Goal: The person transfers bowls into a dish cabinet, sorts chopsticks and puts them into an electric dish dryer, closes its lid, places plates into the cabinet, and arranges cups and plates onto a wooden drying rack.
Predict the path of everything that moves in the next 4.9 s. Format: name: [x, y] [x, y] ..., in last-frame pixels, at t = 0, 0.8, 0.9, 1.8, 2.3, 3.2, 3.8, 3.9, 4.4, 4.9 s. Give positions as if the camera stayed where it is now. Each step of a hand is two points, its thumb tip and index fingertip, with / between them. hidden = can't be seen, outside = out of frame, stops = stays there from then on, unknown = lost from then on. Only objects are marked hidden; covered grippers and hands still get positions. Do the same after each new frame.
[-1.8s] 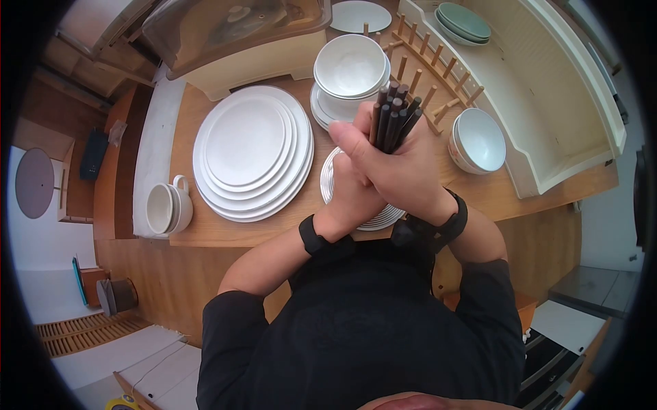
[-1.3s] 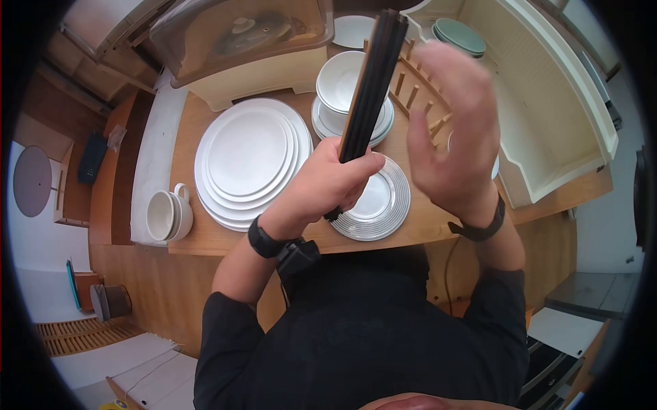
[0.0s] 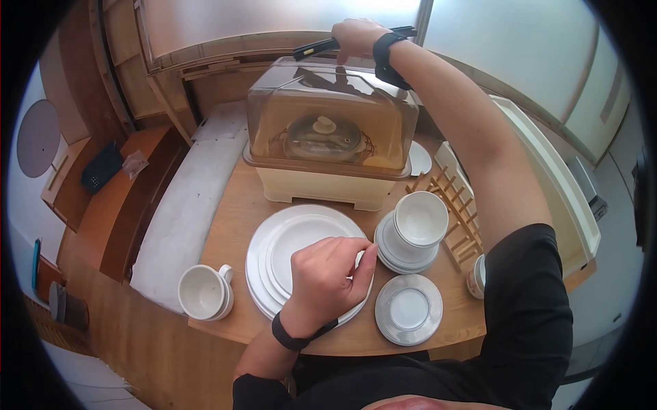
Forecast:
left hand: [368, 247]/[366, 250] [368, 247]/[364, 251] [368, 247]/[364, 252] [371, 245]/[366, 252] [373, 246]/[367, 251] [371, 243]/[365, 249] [375, 245]/[370, 251] [371, 243]/[366, 249] [312, 228]/[304, 229] [302, 259]/[270, 244]
right hand: [344, 62]/[345, 48] [342, 53]/[337, 48] [342, 48]/[340, 41] [304, 64]/[331, 59] [354, 40]/[359, 54] [380, 40]/[389, 50] [381, 45]/[384, 46] [394, 49]/[396, 39] [463, 288]/[456, 274] [443, 266]/[440, 270]

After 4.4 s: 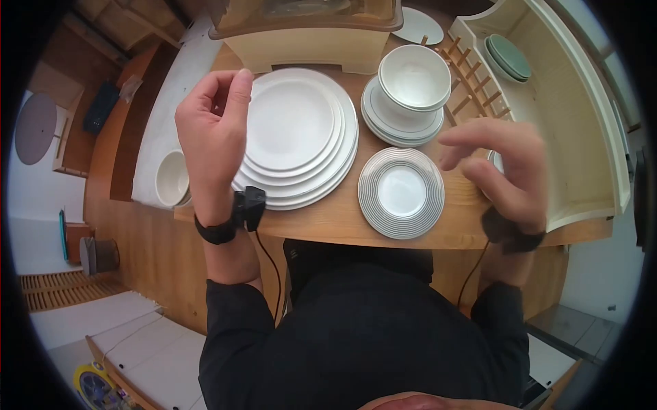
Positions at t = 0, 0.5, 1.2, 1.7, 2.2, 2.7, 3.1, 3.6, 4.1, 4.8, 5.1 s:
pale blue bowl with blue rim: [496, 164] [496, 164] [496, 164] [496, 164] [502, 172] [501, 179] [434, 183] [434, 184] [428, 180] [423, 178] [422, 181]
white bowl with orange pattern: [487, 179] [487, 179] [487, 179] [487, 179] [484, 177] [481, 183] [479, 173] [475, 158] [537, 126] [511, 51] [508, 55]
left hand: [248, 76]/[248, 81] [271, 125]/[238, 115] [325, 96]/[307, 91] [291, 101]/[284, 103] [383, 120]/[377, 116] [441, 183]/[437, 184] [453, 185]/[450, 161] [426, 197]/[445, 158] [423, 185]/[443, 160] [415, 170]/[435, 151] [411, 172]/[432, 153]
right hand: [459, 163]/[447, 138] [441, 137]/[438, 143] [431, 141]/[432, 151] [444, 203]/[445, 197] [491, 200]/[519, 151] [492, 205]/[512, 152] [449, 220]/[475, 143] [491, 175]/[477, 149] [558, 139]/[554, 133] [529, 55]/[525, 57] [524, 64]/[522, 67]

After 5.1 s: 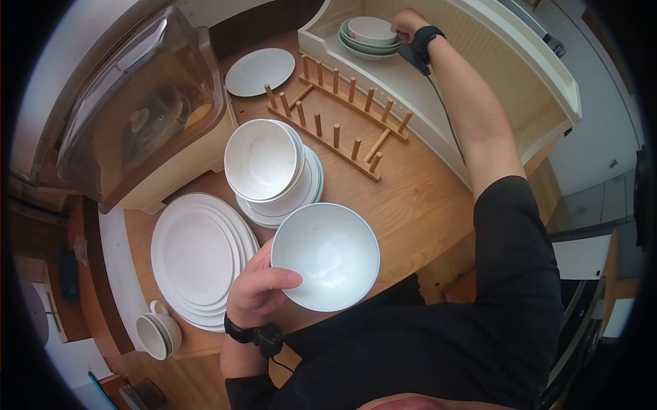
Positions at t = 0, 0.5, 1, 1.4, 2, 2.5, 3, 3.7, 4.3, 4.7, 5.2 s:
pale blue bowl with blue rim: [325, 256] [329, 250] [357, 195] [383, 13] [371, 27] [372, 26] [371, 26] [371, 29] stops
white bowl: [275, 196] [275, 196] [275, 196] [275, 196] [275, 196] [275, 196] [275, 196] [275, 196] [283, 192] [322, 266] [296, 240]
white bowl: [272, 180] [272, 180] [272, 180] [272, 180] [272, 180] [272, 180] [272, 180] [272, 180] [283, 180] [322, 258] [285, 232]
white bowl: [261, 160] [261, 160] [261, 160] [261, 160] [261, 160] [261, 160] [261, 160] [261, 160] [281, 161] [318, 239] [270, 221]
left hand: [291, 281]/[315, 229] [294, 284]/[317, 225] [284, 273]/[321, 211] [302, 282]/[333, 219] [300, 275]/[329, 218] [305, 278]/[336, 222] [302, 280]/[333, 220] [316, 285]/[350, 269] [247, 238]/[225, 206] [352, 295]/[257, 181] [317, 263]/[202, 187]
right hand: [393, 28]/[393, 32] [378, 15]/[382, 22] [384, 164]/[378, 162] [405, 17]/[402, 23] [388, 24]/[389, 27] [392, 19]/[396, 27] [393, 26]/[392, 32] [293, 90]/[313, 89] [305, 158]/[296, 157] [337, 214]/[331, 218] [319, 169]/[282, 181]

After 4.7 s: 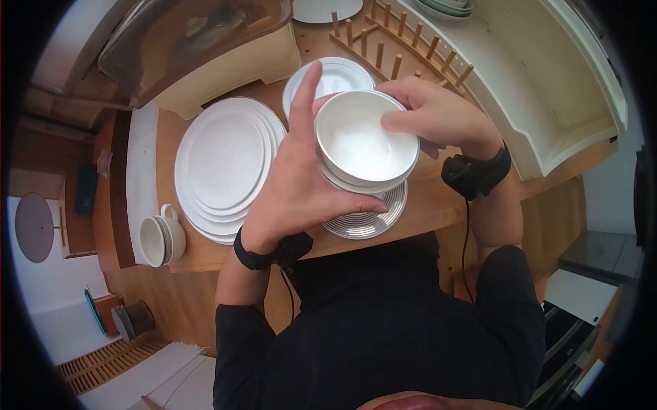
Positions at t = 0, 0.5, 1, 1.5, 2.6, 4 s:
white bowl: [361, 176] [341, 139] [342, 144] [363, 139] outside outside
white bowl: [364, 164] [332, 124] [335, 130] [344, 128] [327, 140] [332, 142]
white bowl: [366, 136] [321, 103] [329, 106] [332, 107] [304, 114] [308, 117]
left hand: [386, 214]/[317, 64] [361, 157]/[255, 68] [367, 157]/[264, 67] [369, 157]/[265, 68] [352, 168]/[227, 77] [354, 171]/[230, 77]
right hand: [390, 123]/[381, 131] [383, 65]/[340, 80] [381, 102]/[344, 80] [384, 106]/[347, 79] outside outside

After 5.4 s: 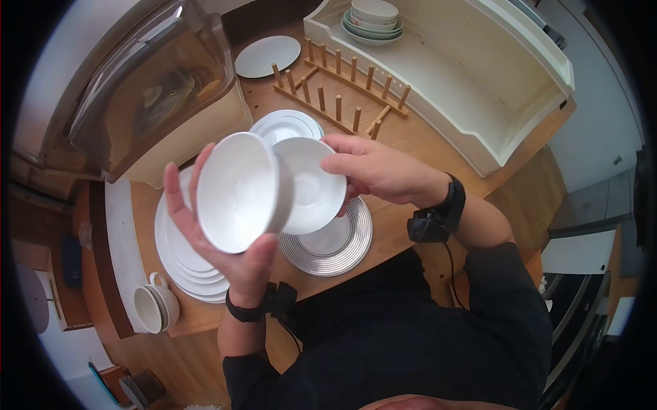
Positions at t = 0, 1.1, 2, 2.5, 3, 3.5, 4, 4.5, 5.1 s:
white bowl: [306, 187] [374, 7] stops
white bowl: [239, 192] [241, 173] [247, 168] [248, 168] [244, 172] [280, 176] outside [374, 2] [376, 1]
left hand: [281, 236]/[173, 163] [278, 219]/[174, 157] [282, 212]/[180, 152] [283, 214]/[182, 153] [300, 215]/[181, 155] [338, 226]/[201, 155] [291, 204]/[211, 147] [285, 195]/[215, 144] unknown
right hand: [323, 163]/[306, 166] [390, 3]/[389, 7] [393, 8]/[399, 11] [390, 8]/[393, 10] outside [305, 152]/[305, 141] outside [391, 2]/[391, 2] [389, 1]/[388, 3]

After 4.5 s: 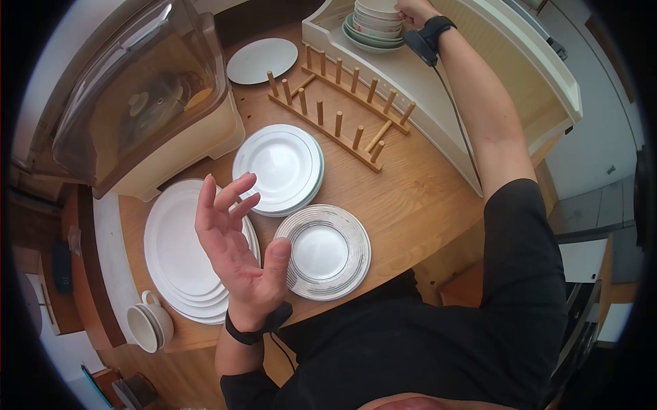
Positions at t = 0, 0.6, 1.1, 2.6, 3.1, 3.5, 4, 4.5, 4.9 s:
small white plate: [187, 246] [187, 246] [187, 246] [187, 246] [198, 277] [180, 287] [271, 231] [292, 227] [285, 249]
medium white plate: [189, 251] [189, 251] [189, 251] [189, 251] [199, 254] [191, 250] [270, 201] [304, 202] [306, 207]
large white plate: [191, 256] [191, 256] [191, 256] [191, 256] [204, 258] [198, 254] [286, 208] [320, 201] [348, 178]
right hand: [397, 8]/[397, 8] [395, 6]/[393, 9] [398, 6]/[395, 8] [334, 161]/[340, 171] [339, 150]/[343, 163] [332, 149]/[331, 161] [334, 137]/[301, 136] [351, 136]/[329, 126] [395, 117]/[370, 102]

